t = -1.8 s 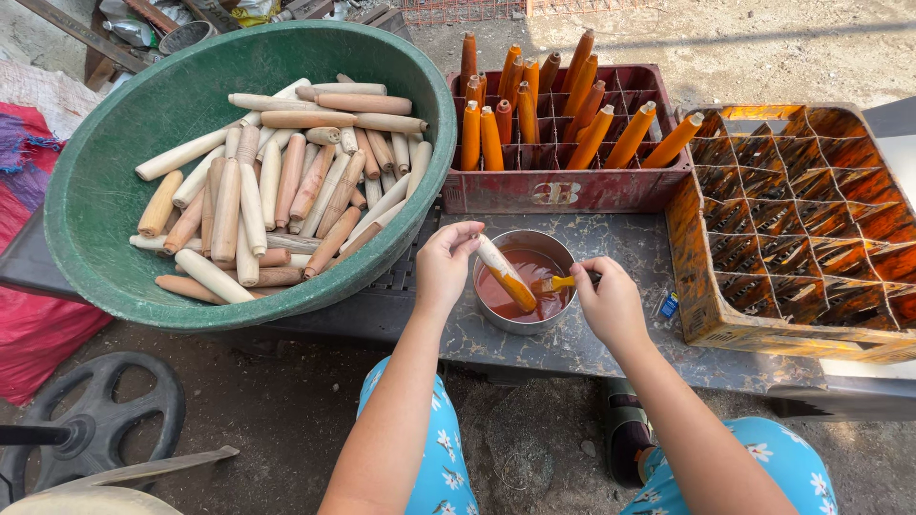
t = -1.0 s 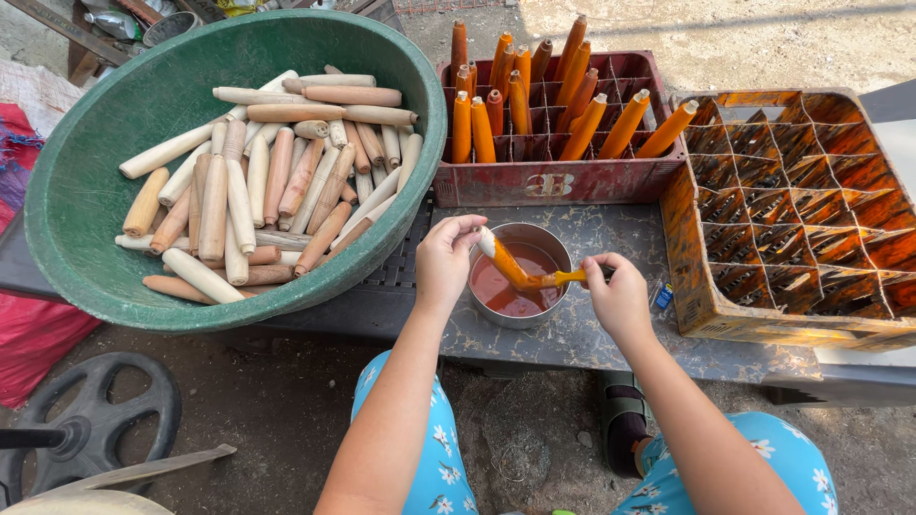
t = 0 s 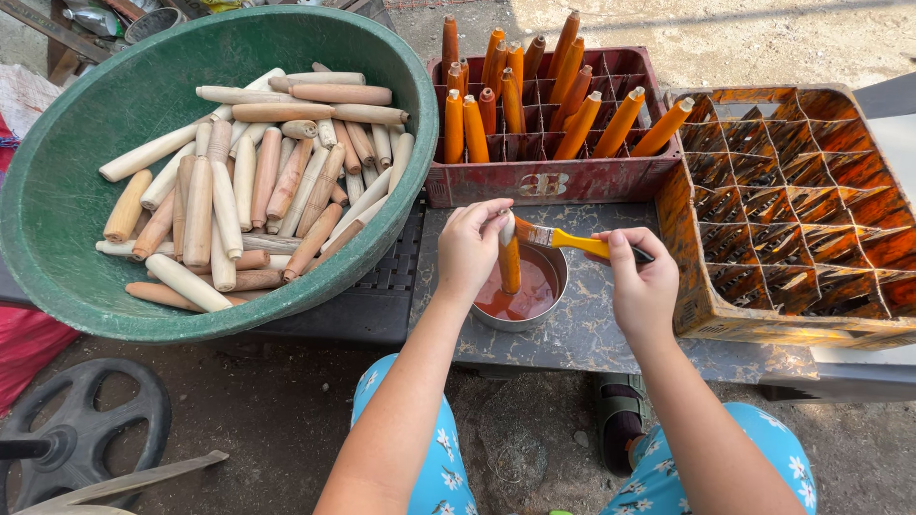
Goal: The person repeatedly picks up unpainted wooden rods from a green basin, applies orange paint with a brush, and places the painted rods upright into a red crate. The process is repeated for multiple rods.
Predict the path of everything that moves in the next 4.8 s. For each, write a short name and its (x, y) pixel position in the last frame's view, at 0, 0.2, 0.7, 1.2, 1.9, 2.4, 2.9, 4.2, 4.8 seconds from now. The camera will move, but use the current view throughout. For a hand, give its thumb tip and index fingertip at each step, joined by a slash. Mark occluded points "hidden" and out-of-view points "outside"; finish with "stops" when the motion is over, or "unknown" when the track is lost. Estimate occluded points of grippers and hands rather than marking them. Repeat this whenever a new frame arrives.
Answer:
wooden rod with orange coating: (508, 255) (510, 256) (490, 254) (486, 259) (487, 259) (497, 262) stops
yellow-handled paintbrush: (570, 242) (550, 255) (529, 302) (556, 278) (565, 270) (570, 242) (555, 270) (563, 275) (573, 241)
left hand: (502, 217)/(507, 201) (510, 214)/(512, 203) (461, 215)/(460, 204) (457, 220)/(462, 199) (453, 220)/(462, 201) (480, 220)/(464, 182) (473, 223)/(467, 193) (466, 222)/(465, 202) (475, 223)/(488, 202)
right hand: (614, 233)/(602, 240) (567, 274)/(569, 270) (532, 323)/(536, 315) (576, 266)/(575, 268) (580, 259)/(585, 263) (635, 232)/(620, 236) (597, 248)/(587, 255) (584, 257)/(584, 263) (633, 233)/(620, 237)

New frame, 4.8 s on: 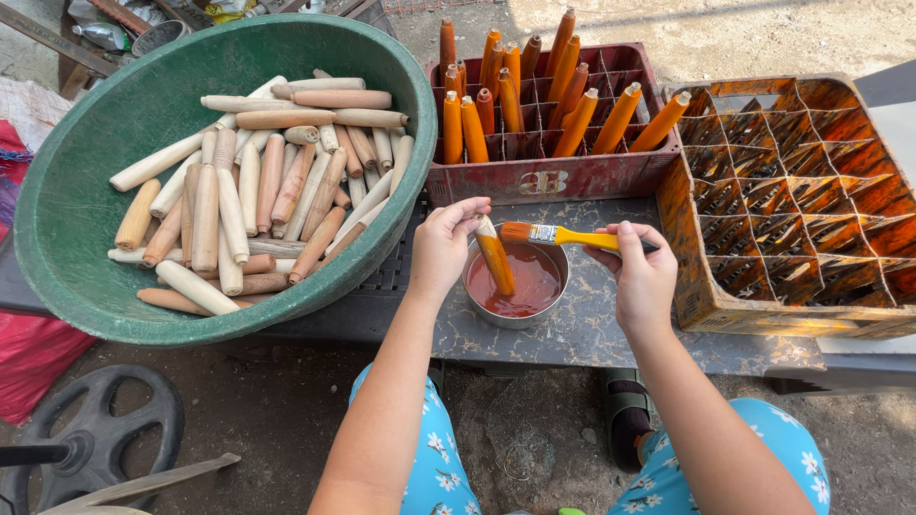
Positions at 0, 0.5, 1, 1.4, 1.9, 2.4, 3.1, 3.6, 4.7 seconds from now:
yellow-handled paintbrush: (570, 236) (567, 240) (567, 237) (561, 240) (568, 231) (566, 249) (566, 230) (566, 256) (560, 244)
left hand: (472, 220)/(485, 200) (475, 225)/(477, 192) (476, 224)/(477, 192) (477, 224)/(481, 194) (477, 221)/(478, 194) (465, 224)/(453, 176) (477, 225)/(469, 179) (466, 223)/(447, 175) (478, 229)/(467, 173)
right hand: (628, 226)/(616, 231) (622, 227)/(611, 233) (626, 221)/(614, 228) (617, 224)/(604, 231) (629, 220)/(617, 225) (610, 228)/(600, 236) (630, 219)/(614, 227) (598, 235)/(594, 244) (618, 227)/(606, 235)

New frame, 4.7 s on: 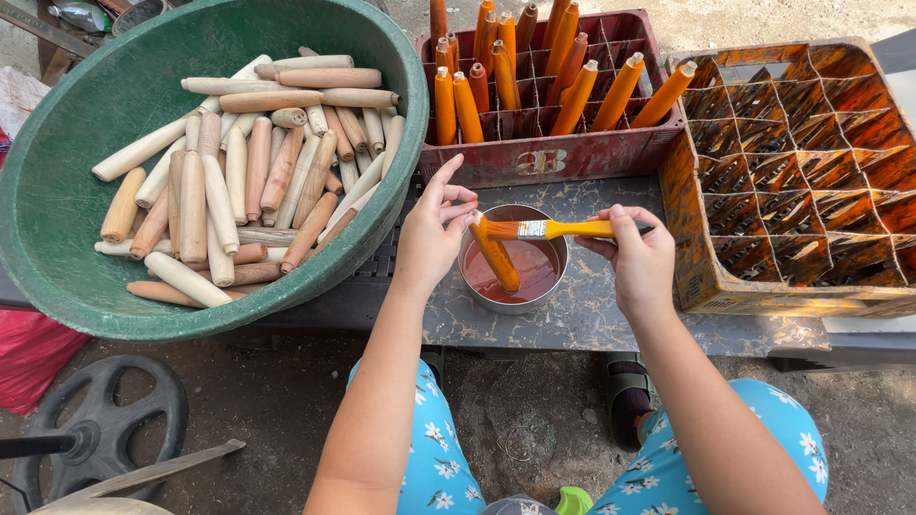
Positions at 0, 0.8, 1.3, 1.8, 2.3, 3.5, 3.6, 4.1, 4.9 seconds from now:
yellow-handled paintbrush: (560, 229) (553, 256) (554, 263) (559, 235) (550, 235) (555, 257) (564, 242) (568, 234) (570, 229)
left hand: (473, 215)/(459, 157) (459, 214)/(439, 167) (450, 213)/(418, 168) (457, 217)/(431, 155) (461, 221)/(439, 148) (479, 233)/(468, 202) (480, 230)/(470, 199) (487, 222)/(468, 186) (490, 213)/(486, 210)
right hand: (620, 210)/(608, 219) (578, 243)/(581, 246) (577, 245)/(576, 251) (612, 214)/(600, 223) (607, 215)/(592, 225) (574, 242)/(578, 247) (599, 225)/(592, 231) (631, 212)/(619, 221) (636, 211)/(624, 219)

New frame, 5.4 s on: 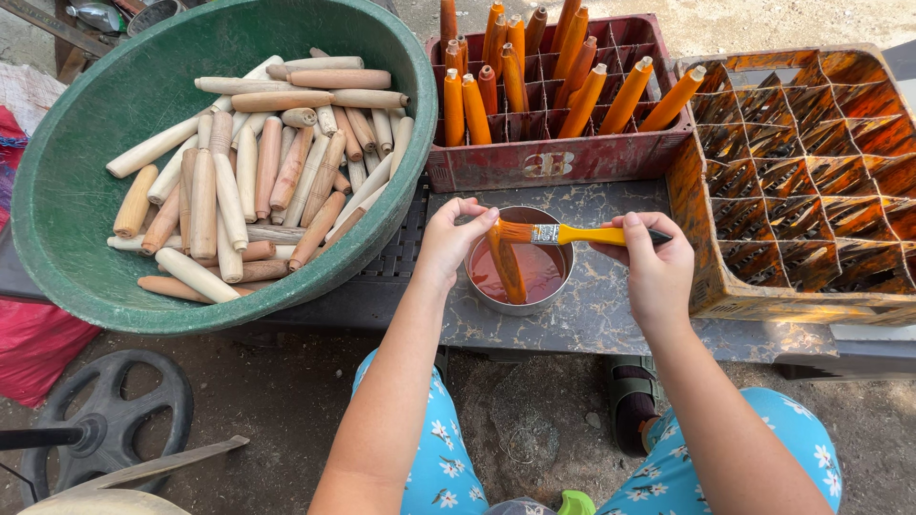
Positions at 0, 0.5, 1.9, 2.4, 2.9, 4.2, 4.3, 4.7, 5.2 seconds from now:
wooden rod with orange coating: (505, 260) (505, 260) (503, 240) (495, 234) (487, 230) stops
yellow-handled paintbrush: (572, 235) (567, 242) (575, 225) (560, 238) (559, 256) (588, 270) stops
left hand: (494, 211)/(485, 216) (490, 213)/(482, 212) (480, 205)/(482, 189) (462, 202)/(471, 183) (453, 200)/(453, 193) (475, 192)/(467, 188) (474, 193)/(466, 191) (464, 191)/(459, 190) (463, 182)/(457, 181)
right hand: (633, 216)/(621, 224) (622, 220)/(610, 231) (634, 208)/(622, 216) (606, 221)/(595, 230) (582, 241)/(584, 247) (598, 253)/(603, 256) stops

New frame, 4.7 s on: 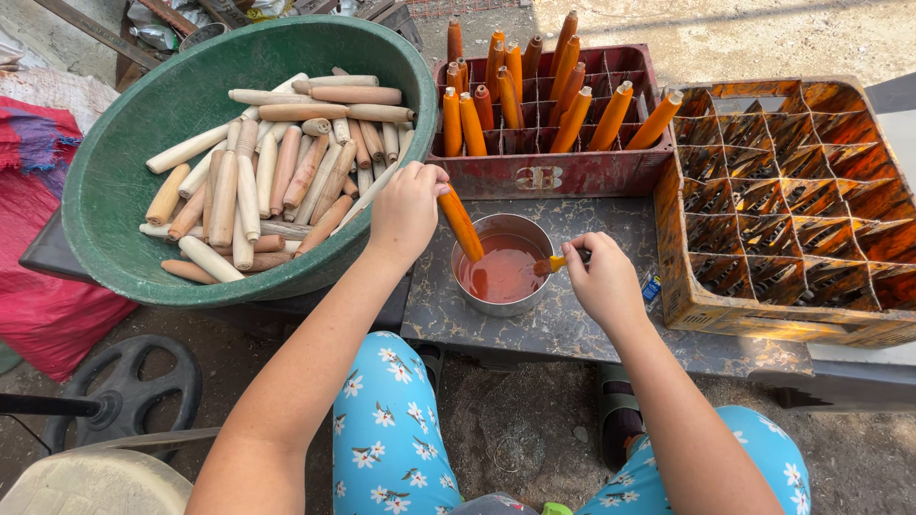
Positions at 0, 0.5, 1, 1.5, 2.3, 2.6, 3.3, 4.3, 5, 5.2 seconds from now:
wooden rod with orange coating: (459, 223) (459, 221) (476, 177) (515, 99) (525, 118) stops
yellow-handled paintbrush: (555, 263) (555, 261) (552, 255) (548, 255) (548, 256) (545, 253) (546, 270) (543, 252) stops
orange painted rod: (571, 120) (571, 120) (571, 120) (571, 120) (570, 140) (570, 133) outside (455, 45) (449, 31) (449, 31)
left hand: (445, 185)/(441, 184) (444, 176)/(440, 175) (472, 122)/(466, 120) (517, 45)/(515, 42) (596, 104)/(580, 100) (586, 91)/(575, 89) outside (458, 21)/(455, 10) (636, 110)/(621, 98) (622, 78)/(608, 77)
right hand: (565, 249)/(572, 253) (565, 246)/(573, 252) (558, 246)/(566, 249) (555, 248)/(561, 252) (555, 246)/(563, 252) (550, 244)/(558, 249) (557, 264)/(564, 265) (550, 251)/(555, 250) (544, 242)/(552, 247) (545, 241)/(551, 246)

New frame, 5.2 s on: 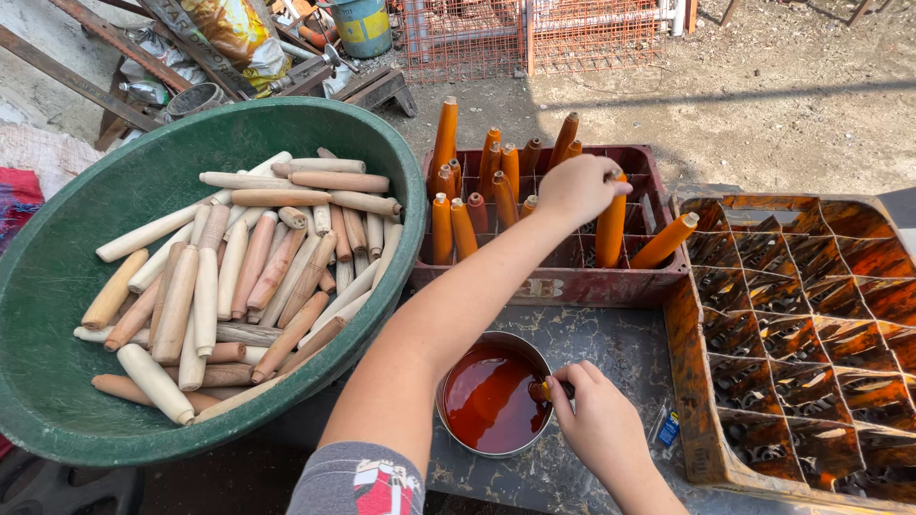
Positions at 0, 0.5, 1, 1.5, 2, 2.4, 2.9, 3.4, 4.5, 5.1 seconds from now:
orange painted rod: (611, 225) (410, 89) (431, 148) (422, 99) (443, 147) (471, 98) (474, 124) (473, 111) (491, 114) (491, 114)
orange painted rod: (664, 240) (664, 240) (664, 240) (664, 240) (664, 240) (664, 240) (664, 240) (664, 240) (664, 240) (663, 219)
left hand: (632, 191)/(616, 185) (413, 33)/(390, 28) (438, 82)/(422, 81) (422, 15)/(411, 23) (458, 91)/(445, 68) (475, 47)/(464, 32) (476, 73)/(463, 57) (465, 65)/(465, 51) (630, 182)/(632, 166) (677, 180)/(681, 168)

